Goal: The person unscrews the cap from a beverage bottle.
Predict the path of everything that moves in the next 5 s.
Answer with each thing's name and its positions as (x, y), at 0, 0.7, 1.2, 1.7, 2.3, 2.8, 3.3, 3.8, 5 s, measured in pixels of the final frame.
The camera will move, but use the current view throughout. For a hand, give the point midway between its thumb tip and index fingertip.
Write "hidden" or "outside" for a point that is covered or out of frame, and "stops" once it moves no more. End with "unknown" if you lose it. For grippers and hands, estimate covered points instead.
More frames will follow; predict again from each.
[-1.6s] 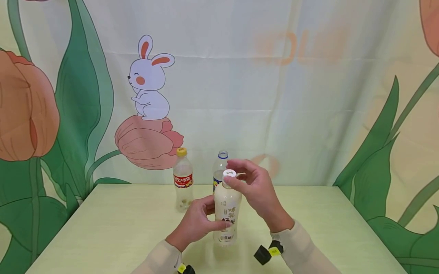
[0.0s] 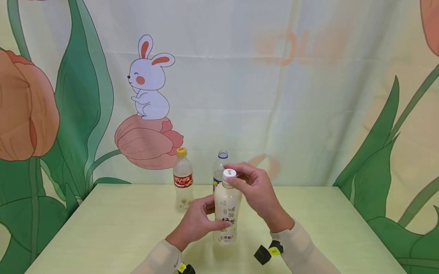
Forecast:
cream milk tea bottle: (227, 210) (227, 210) (227, 209) (227, 209) (227, 210) (227, 210) (227, 210) (229, 211) (247, 193)
white bottle cap: (229, 174) (230, 174) (230, 173) (230, 173) (229, 173) (229, 174) (231, 174) (232, 173) (252, 206)
left hand: (225, 202) (225, 202) (225, 202) (225, 203) (225, 202) (225, 202) (226, 202) (227, 203) (241, 187)
right hand: (220, 169) (221, 171) (220, 169) (220, 167) (219, 169) (220, 166) (221, 171) (222, 169) (241, 198)

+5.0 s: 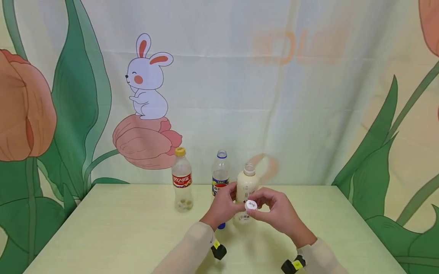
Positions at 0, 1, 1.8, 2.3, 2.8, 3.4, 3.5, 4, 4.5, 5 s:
cream milk tea bottle: (246, 193) (254, 185) stops
white bottle cap: (251, 205) (253, 233) (253, 235) (255, 234) (255, 235) (255, 235) (255, 235) (255, 235) (255, 235) hidden
left hand: (241, 187) (246, 180) (246, 177) (246, 177) (244, 179) (239, 187) (239, 188) (231, 197) (209, 200) (190, 200)
right hand: (240, 198) (242, 224) (243, 226) (244, 225) (245, 217) (246, 210) (245, 209) (239, 207) (229, 204) (214, 193)

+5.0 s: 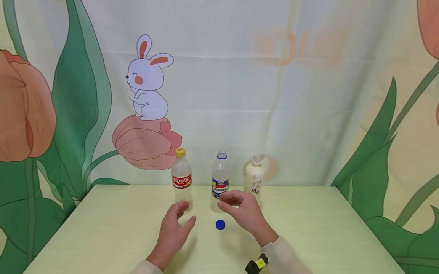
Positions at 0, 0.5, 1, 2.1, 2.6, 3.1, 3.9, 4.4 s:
left hand: (190, 200) (178, 190) (179, 178) (185, 175) (186, 175) (187, 174) (186, 177) (192, 182)
right hand: (214, 194) (199, 179) (187, 162) (176, 148) (178, 149) (179, 149) (178, 150) (182, 154)

